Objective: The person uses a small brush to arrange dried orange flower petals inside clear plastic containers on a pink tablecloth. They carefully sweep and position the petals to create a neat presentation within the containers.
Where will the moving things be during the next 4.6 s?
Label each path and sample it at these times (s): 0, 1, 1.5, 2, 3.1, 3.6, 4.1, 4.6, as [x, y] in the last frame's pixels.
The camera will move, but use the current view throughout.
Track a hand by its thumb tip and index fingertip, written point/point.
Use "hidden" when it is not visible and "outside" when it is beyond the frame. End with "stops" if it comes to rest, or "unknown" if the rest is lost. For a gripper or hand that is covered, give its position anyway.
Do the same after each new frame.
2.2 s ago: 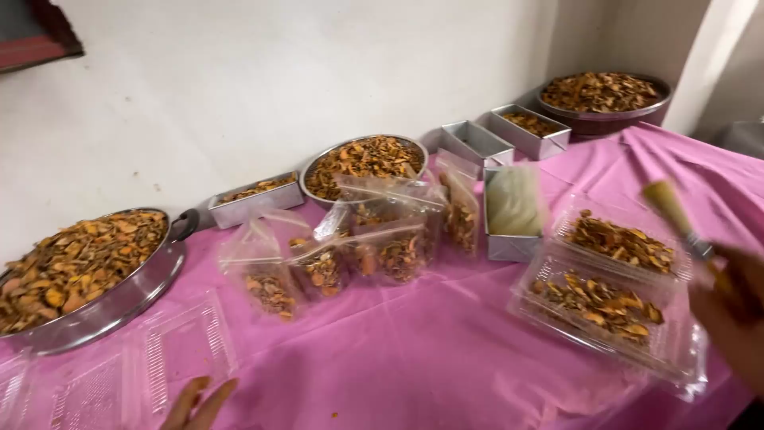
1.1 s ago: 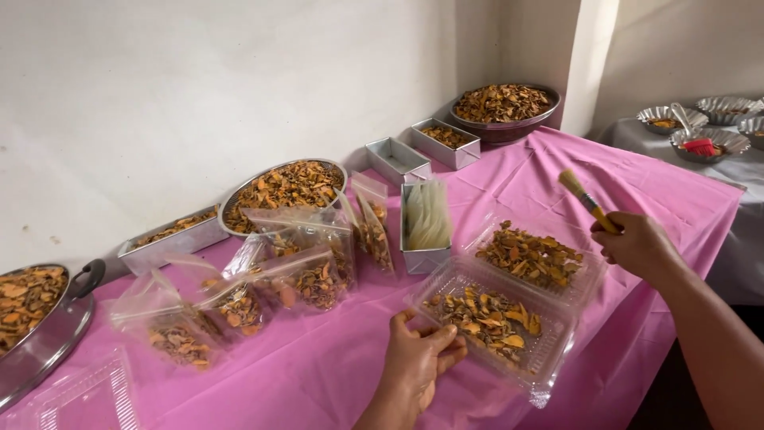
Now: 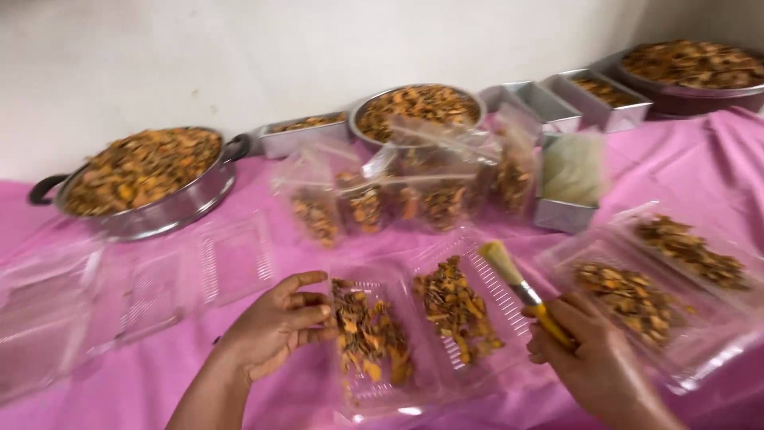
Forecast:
yellow-handled paintbrush: [531, 299] [466, 305] [411, 299] [434, 291] [465, 308] [448, 332] [512, 363] [556, 336]
open clear clamshell container of dried petals: [415, 322] [352, 349] [358, 353] [363, 351] [367, 348] stops
left hand: [328, 313]/[329, 278] [267, 387]/[261, 343] [414, 417]/[411, 414] [410, 425]/[411, 415] [417, 417]/[412, 405] [410, 407]/[412, 404] stops
right hand: [531, 331]/[523, 320] [481, 327]/[455, 298] [402, 309]/[391, 300] [430, 301]/[417, 294] [463, 315]/[452, 309] [439, 339]/[424, 343] [503, 376]/[481, 361] [553, 347]/[540, 330]

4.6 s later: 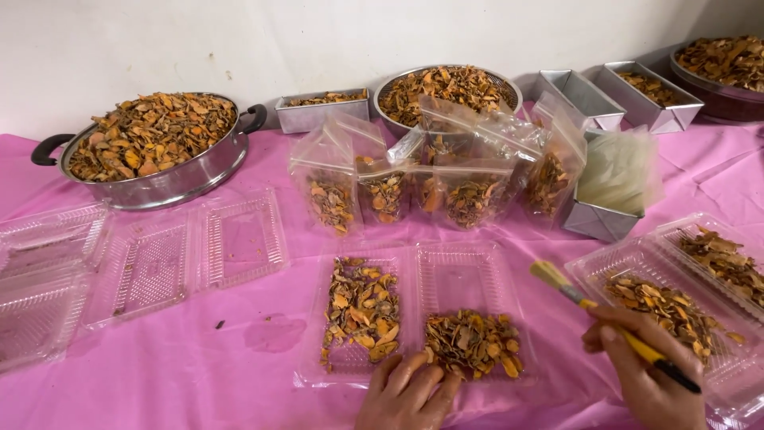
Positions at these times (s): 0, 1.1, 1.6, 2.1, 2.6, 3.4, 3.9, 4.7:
yellow-handled paintbrush: [611, 325] [647, 295] [589, 301] [549, 289] [628, 295] [594, 310] [591, 301] [623, 327]
dried yellow-orange petal: hidden hidden [464, 300] [456, 286] [453, 267] hidden hidden [463, 274]
left hand: [446, 379]/[455, 372] [451, 327]/[463, 331] [455, 298]/[455, 300] [443, 287]/[449, 285] [437, 271]/[451, 262] [464, 288]/[466, 288] [465, 277]/[472, 274] [469, 324]/[481, 335]
right hand: [606, 336]/[593, 317] [641, 306]/[617, 291] [592, 314]/[563, 307] [564, 272]/[534, 279] [640, 286]/[618, 288] [603, 322]/[573, 308] [602, 309]/[573, 297] [635, 323]/[605, 311]

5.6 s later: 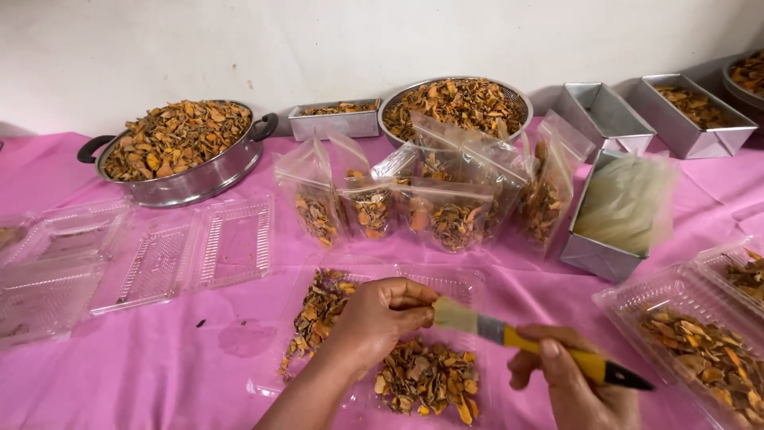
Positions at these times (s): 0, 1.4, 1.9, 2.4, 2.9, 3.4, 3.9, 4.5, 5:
yellow-handled paintbrush: [540, 344] [540, 388] [576, 358] [597, 375] [591, 383] [556, 398] [590, 373] [603, 390] [615, 399]
left hand: [432, 319]/[438, 302] [437, 330]/[455, 304] [428, 293]/[436, 285] [452, 364]/[459, 379] [425, 356]/[459, 353] [438, 332]/[447, 313] [422, 280]/[433, 269] [442, 361]/[440, 379] [434, 375]/[449, 385]
right hand: [550, 351]/[524, 334] [543, 395]/[521, 373] [584, 364]/[563, 339] [602, 375]/[581, 355] [598, 382]/[575, 358] [558, 389]/[539, 374] [595, 364]/[572, 350] [609, 383]/[587, 364] [627, 393]/[599, 374]

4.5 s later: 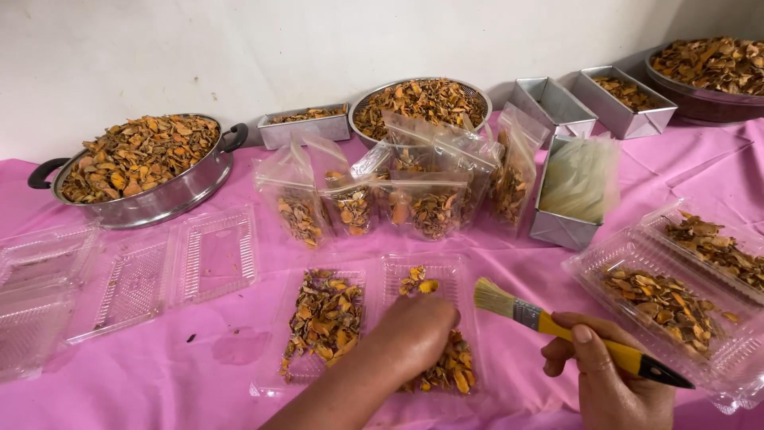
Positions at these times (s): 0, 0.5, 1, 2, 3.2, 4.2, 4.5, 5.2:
yellow-handled paintbrush: [579, 337] [590, 343] [577, 347] [526, 366] [581, 345] [579, 349] [567, 350] [508, 342]
left hand: [435, 337]/[436, 353] [428, 352]/[444, 359] [437, 341]/[436, 350] [437, 312]/[439, 306] [434, 325]/[436, 345] [401, 301]/[411, 306] [403, 335]/[410, 338] [419, 313]/[423, 313]
right hand: [583, 330]/[563, 318] [599, 335]/[574, 324] [580, 341]/[557, 326] [526, 362]/[507, 352] [586, 335]/[566, 327] [583, 341]/[562, 329] [572, 341]/[551, 329] [515, 344]/[497, 332]

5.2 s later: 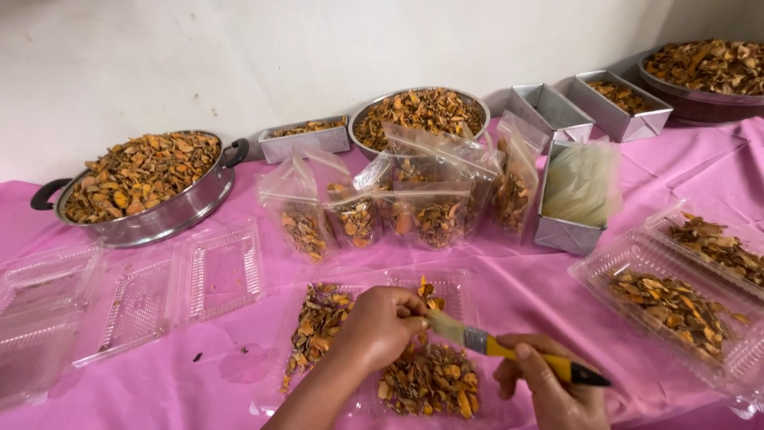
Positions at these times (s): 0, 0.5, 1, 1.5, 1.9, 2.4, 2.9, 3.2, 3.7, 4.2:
yellow-handled paintbrush: [517, 351] [528, 348] [563, 338] [576, 340] [578, 343] [535, 367] [535, 347] [529, 352] [573, 344] [582, 350]
left hand: [425, 324]/[430, 323] [417, 310]/[422, 304] [410, 289]/[410, 277] [433, 347]/[443, 357] [437, 355]/[438, 371] [434, 318]/[437, 308] [421, 309]/[422, 296] [413, 304]/[415, 289] [409, 291]/[434, 271] [377, 357]/[396, 365]
right hand: [524, 353]/[505, 341] [540, 348]/[516, 337] [569, 331]/[546, 321] [581, 335]/[556, 324] [583, 338]/[558, 326] [544, 362]/[524, 352] [545, 346]/[521, 336] [540, 349]/[520, 344] [578, 337]/[557, 328] [586, 343]/[563, 331]

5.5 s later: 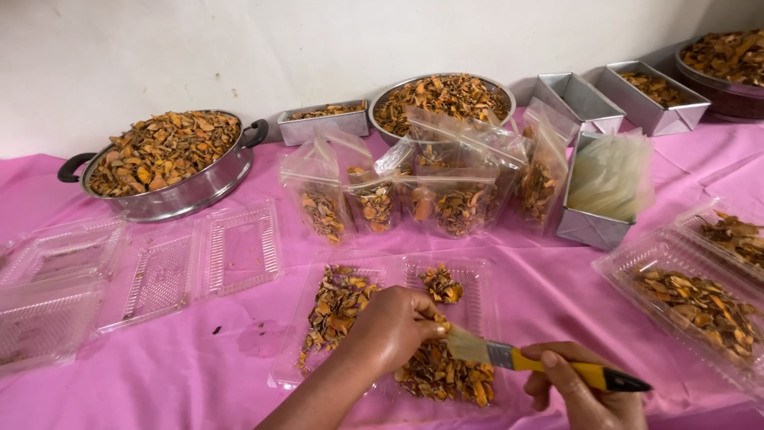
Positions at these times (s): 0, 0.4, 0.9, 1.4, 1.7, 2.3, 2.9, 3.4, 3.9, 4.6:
yellow-handled paintbrush: [546, 363] [548, 350] [554, 332] [598, 338] [601, 343] [598, 345] [614, 350] [595, 350] [606, 348] [612, 355]
left hand: [447, 329]/[446, 329] [445, 329]/[440, 324] [452, 327]/[446, 314] [425, 276]/[436, 274] [434, 336]/[439, 337] [443, 335]/[439, 347] [421, 319]/[418, 318] [249, 284]/[259, 298] [428, 386]/[448, 367] [431, 375]/[442, 383]
right hand: [547, 358]/[528, 349] [554, 342]/[532, 337] [572, 324]/[542, 330] [609, 330]/[581, 319] [610, 333]/[582, 324] [607, 338]/[579, 329] [619, 340]/[592, 332] [600, 342]/[576, 332] [611, 339]/[585, 330] [618, 346]/[594, 335]

